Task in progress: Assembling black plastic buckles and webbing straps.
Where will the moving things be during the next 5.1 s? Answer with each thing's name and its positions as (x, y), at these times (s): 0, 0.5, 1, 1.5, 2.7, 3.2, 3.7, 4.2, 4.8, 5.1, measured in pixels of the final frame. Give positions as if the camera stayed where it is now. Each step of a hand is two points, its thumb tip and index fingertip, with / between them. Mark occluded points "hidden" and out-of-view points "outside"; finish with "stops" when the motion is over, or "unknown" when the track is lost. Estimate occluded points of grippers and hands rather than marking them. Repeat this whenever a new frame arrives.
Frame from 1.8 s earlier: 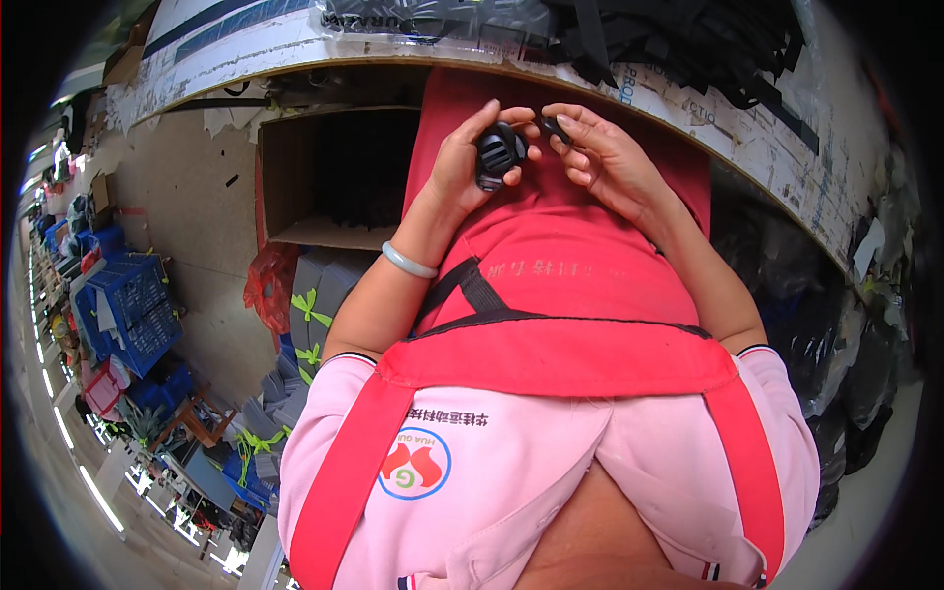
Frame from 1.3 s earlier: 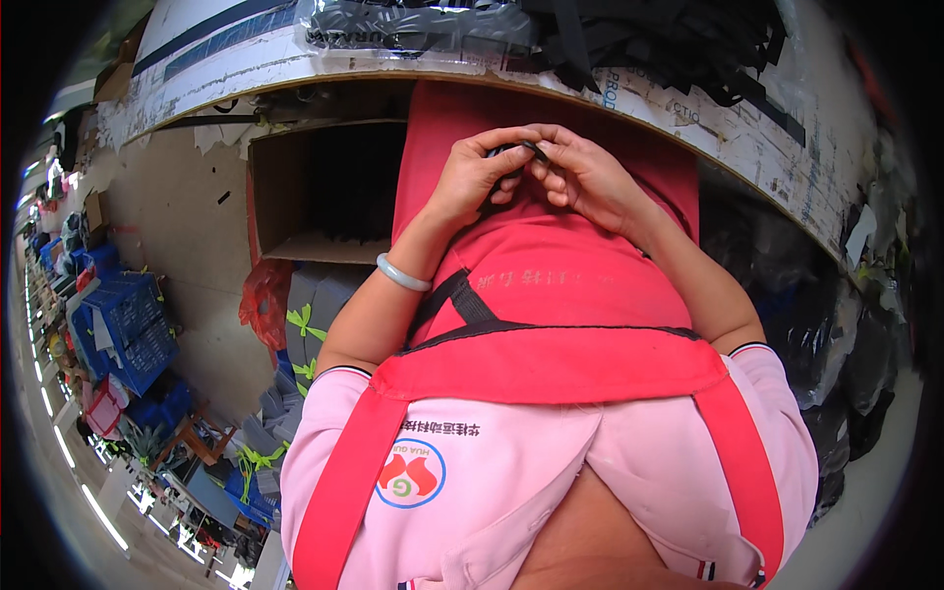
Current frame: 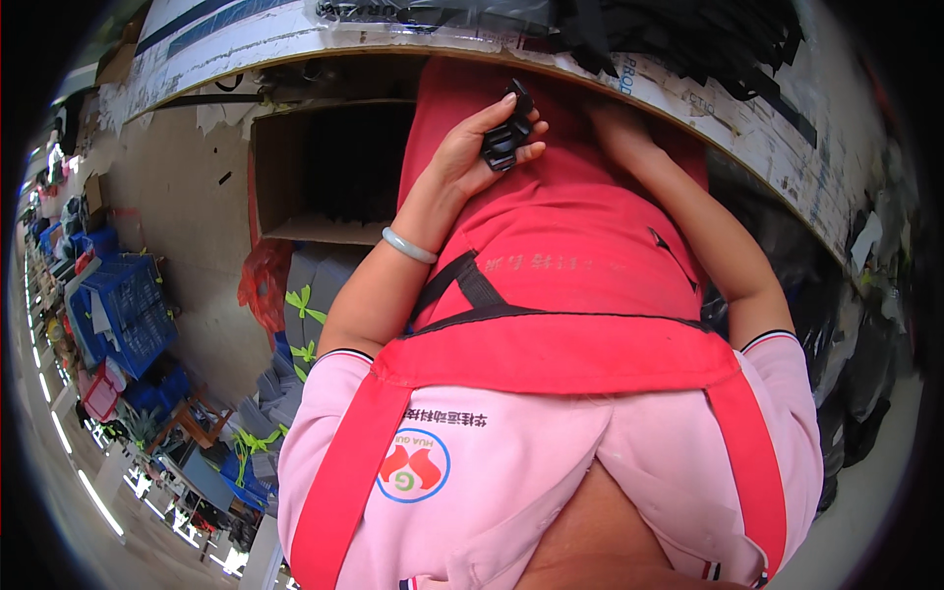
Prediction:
handful of black plastic buckles: (501, 146) (502, 144) (503, 149) (497, 137) (507, 157) (506, 148) (489, 158) (491, 169) (445, 170) (468, 156)
black plastic buckle: (519, 97) (518, 95) (525, 105) (534, 109) (544, 105) (527, 97) (551, 135) (553, 161) hidden hidden
black webbing strap: hidden hidden (565, 90) (566, 144) (557, 110) (557, 125) (546, 152) (549, 129) hidden hidden
left hand: (502, 98)/(524, 101) (505, 95)/(526, 105) (520, 111)/(525, 126) (529, 125)/(526, 115) (522, 108)/(543, 120) (528, 110)/(531, 100) (539, 150)/(547, 133) (540, 168)/(548, 154) (480, 179)/(468, 101) (505, 155)/(508, 122)
right hand: (595, 118)/(585, 110) (564, 112)/(550, 94) (586, 99)/(582, 83) (561, 114)/(560, 126) (567, 113)/(562, 103) (571, 116)/(573, 119) (565, 122)/(554, 126) (557, 112)/(557, 104) (486, 159)/(480, 159) (527, 131)/(522, 132)

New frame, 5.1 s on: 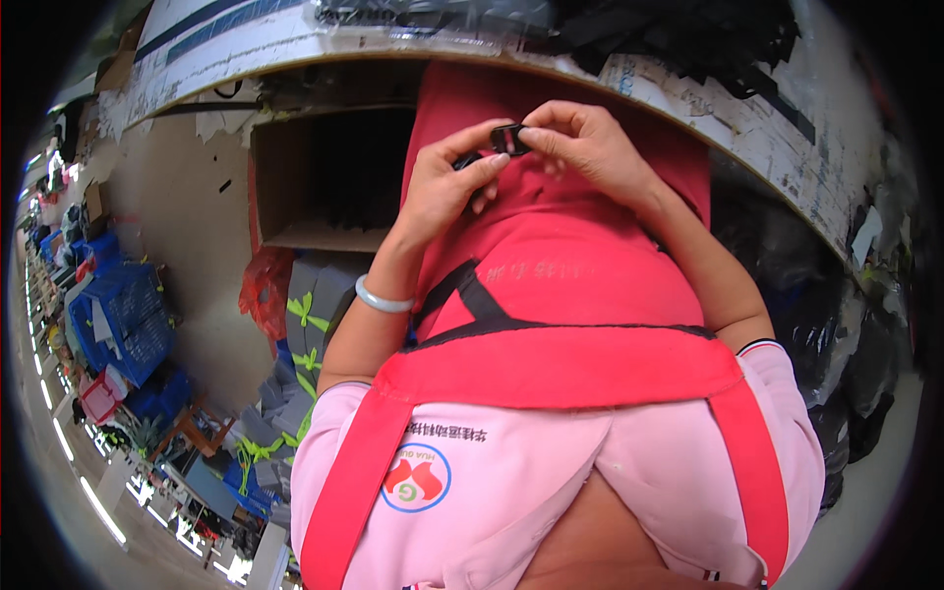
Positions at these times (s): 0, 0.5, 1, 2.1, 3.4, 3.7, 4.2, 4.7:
handful of black plastic buckles: (468, 162) (493, 155) (487, 144) (497, 165) (486, 157) (399, 183) (429, 156) (479, 163)
black plastic buckle: (509, 140) (536, 120) (522, 103) (514, 107) (544, 134) (455, 159) hidden hidden
black webbing strap: hidden hidden hidden (557, 152) (539, 126) (460, 143) hidden hidden
left hand: (505, 160)/(506, 128) (516, 125)/(521, 115) (510, 113)/(517, 110) (504, 109)/(519, 119) (528, 140)/(536, 129) (433, 165)/(441, 152) (422, 124)/(434, 109) (485, 118)/(504, 115)
right hand: (526, 136)/(521, 137) (535, 143)/(535, 133) outside (536, 107)/(529, 97) (550, 98)/(549, 89) (533, 122)/(535, 113) (595, 25)/(581, 7) (520, 119)/(522, 132)

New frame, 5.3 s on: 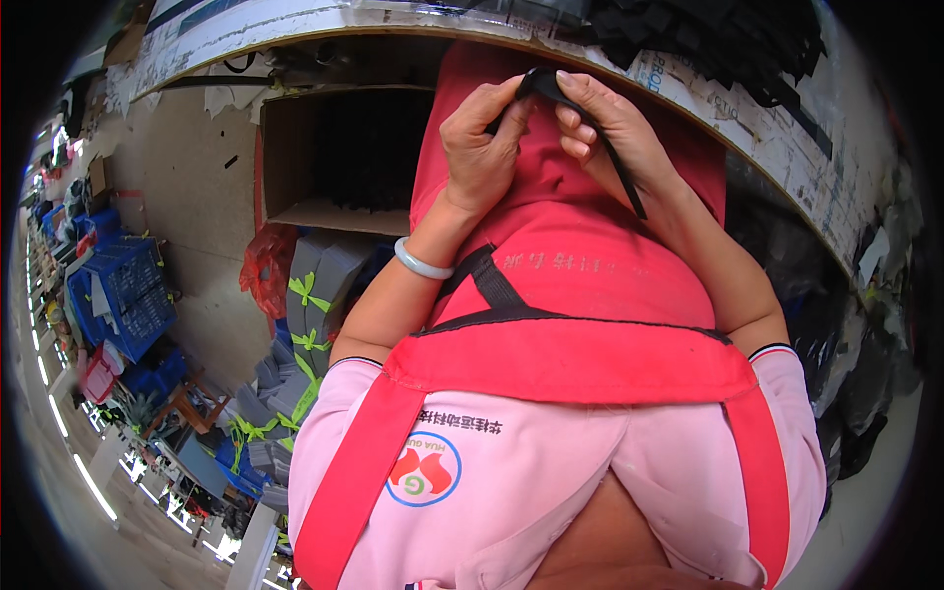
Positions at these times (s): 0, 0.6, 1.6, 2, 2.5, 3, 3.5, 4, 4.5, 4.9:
handful of black plastic buckles: (494, 125) (494, 121) (507, 113) (503, 126) (505, 135) (333, 172) (474, 145) (482, 157) (485, 154) (494, 152)
black plastic buckle: (531, 81) (537, 95) (551, 86) (558, 116) (567, 128) hidden hidden hidden hidden hidden
black webbing strap: (602, 137) (589, 140) (568, 116) (555, 125) (566, 109) hidden hidden hidden hidden hidden
black plastic buckle: hidden hidden hidden hidden hidden hidden (488, 108) (500, 109) (501, 113) (508, 117)
black webbing strap: hidden hidden hidden hidden hidden hidden (557, 41) (574, 151) (579, 162) (570, 155)
left hand: (528, 103)/(529, 78) (527, 106)/(537, 90) (547, 99)/(545, 86) (548, 124)/(553, 108) (550, 140)/(558, 130) (324, 140)/(333, 127) (488, 106)/(494, 107) (488, 105)/(512, 87) (490, 112)/(511, 99) (507, 104)/(521, 105)
right hand: (571, 78)/(558, 88) (561, 87)/(540, 89) (572, 103)/(577, 115) (575, 99)/(563, 102) (577, 86)/(577, 81) outside (572, 28)/(563, 13) (542, 102)/(539, 122) (536, 111)/(532, 135) (534, 101)/(519, 103)

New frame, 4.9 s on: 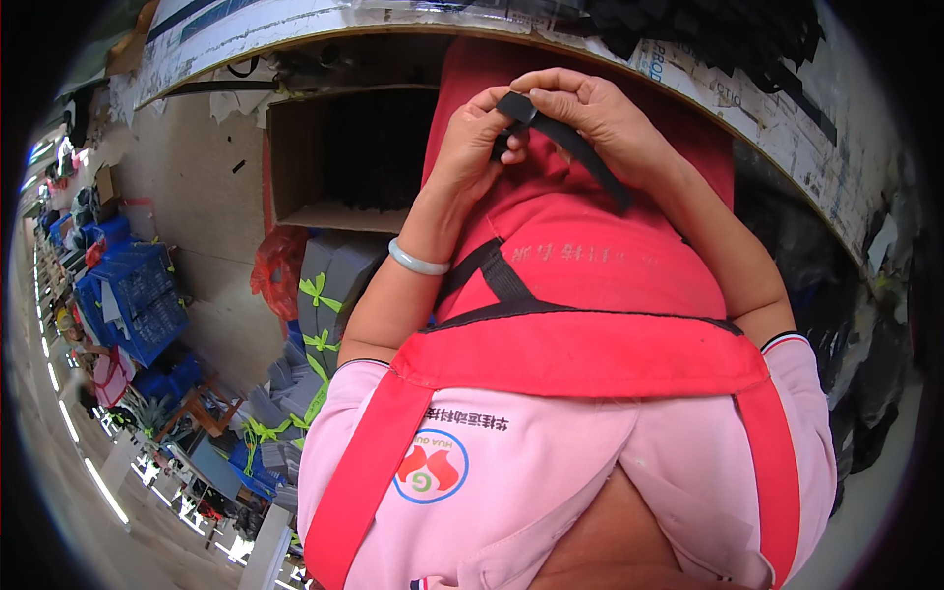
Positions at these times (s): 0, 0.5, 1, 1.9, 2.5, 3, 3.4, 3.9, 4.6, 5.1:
handful of black plastic buckles: (500, 146) (495, 164) (491, 149) (483, 145) (466, 166) (403, 129) hidden hidden hidden hidden
black plastic buckle: (512, 111) (514, 127) (504, 89) (535, 114) (524, 149) hidden hidden hidden hidden hidden
black webbing strap: (575, 146) (550, 139) (542, 119) (533, 137) (528, 126) hidden hidden hidden hidden hidden
black plastic buckle: hidden hidden hidden hidden hidden hidden (494, 109) (511, 98) (517, 104) (540, 68)
left hand: (511, 98)/(525, 98) (497, 116)/(516, 115) (503, 98)/(512, 91) (527, 130)/(532, 116) (499, 157)/(507, 148) (399, 121)/(400, 102) (490, 108)/(493, 102) (505, 101)/(505, 100) (519, 106)/(508, 104) (553, 75)/(546, 71)
right hand: (537, 94)/(522, 96) (536, 121)/(526, 114) (546, 99)/(552, 105) (551, 102)/(542, 110) (544, 101)/(546, 98) outside outside outside outside (727, 9)/outside

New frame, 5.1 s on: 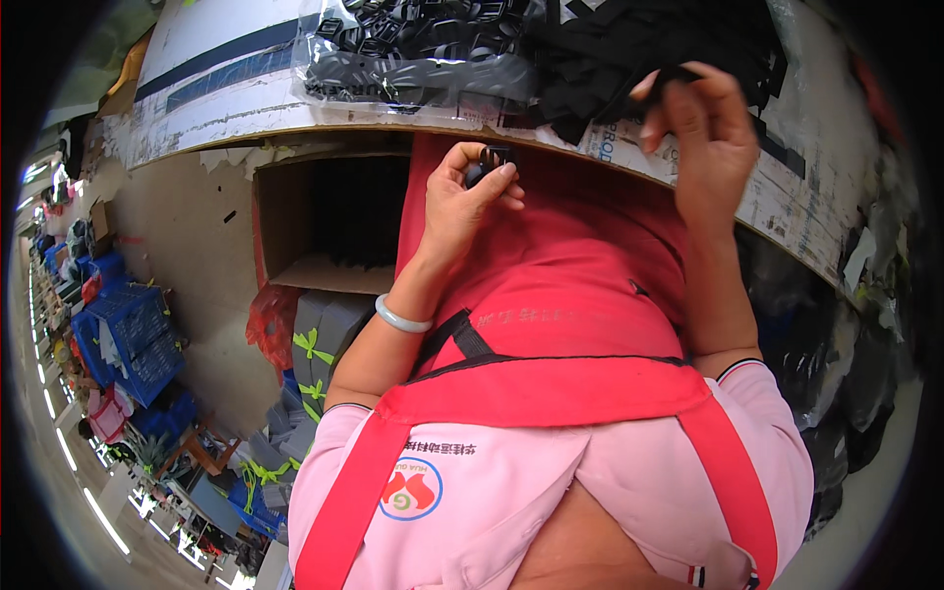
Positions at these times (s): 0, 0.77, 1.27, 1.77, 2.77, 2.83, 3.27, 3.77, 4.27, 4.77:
black plastic buckle: (494, 159) (606, 188) (596, 237) (532, 246) (523, 197) (522, 197) (522, 180) (521, 175) (503, 180) (523, 192)
black webbing strap: (664, 84) (674, 116) (684, 131) (751, 139) (565, 252) (565, 252) (545, 239) (531, 186) (531, 200) (526, 212)
left hand: (506, 166)/(501, 160) (594, 199)/(605, 187) (583, 251)/(591, 239) (527, 258)/(533, 256) (515, 210)/(510, 197) (516, 211)/(510, 197) (512, 207)/(511, 196) (492, 177)/(506, 173) (500, 186)/(506, 177) (507, 209)/(509, 191)
right hand: (673, 95)/(665, 74) (753, 87)/(748, 65) (761, 83)/(757, 66) (779, 46)/(784, 78) (537, 204)/(551, 223) (537, 203)/(548, 220) (543, 180)/(528, 181) (532, 190)/(526, 175) (538, 193)/(541, 194) (540, 182)/(531, 181)

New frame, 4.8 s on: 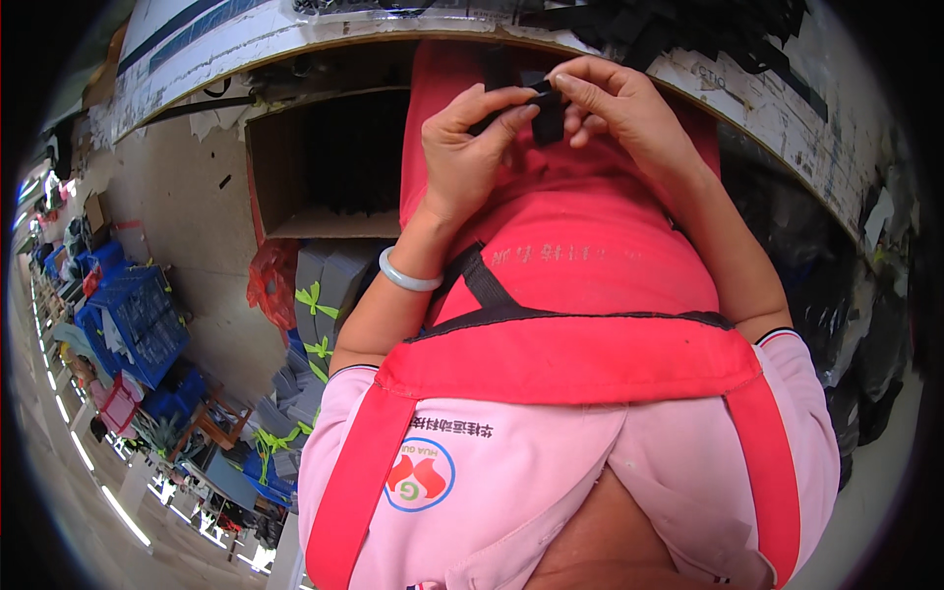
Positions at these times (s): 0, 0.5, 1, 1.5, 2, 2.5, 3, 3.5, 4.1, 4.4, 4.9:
black plastic buckle: (543, 94) (550, 124) hidden hidden hidden hidden hidden hidden hidden hidden hidden
black webbing strap: (499, 68) (499, 68) (454, 74) (540, 75) (521, 133) (545, 130) (549, 135) (551, 134) (556, 134) (558, 128) (538, 142)
black plastic buckle: hidden hidden (474, 120) (473, 119) (481, 123) (513, 104) stops
left hand: (525, 113)/(527, 94) (531, 133)/(535, 119) (499, 118)/(518, 106) (484, 111)/(480, 70) (466, 104)/(491, 92) (505, 116)/(513, 117) (509, 117)/(510, 105) (507, 115)/(507, 105) stops
right hand: (562, 81)/(550, 86) (561, 89)/(555, 89) (483, 25)/outside (538, 59)/(532, 56) (524, 131)/(504, 116) (531, 98)/(522, 97) (537, 89)/(534, 101) (532, 95)/(530, 102) (532, 95)/(533, 100) (539, 88)/(534, 96) (522, 99)/(521, 111)

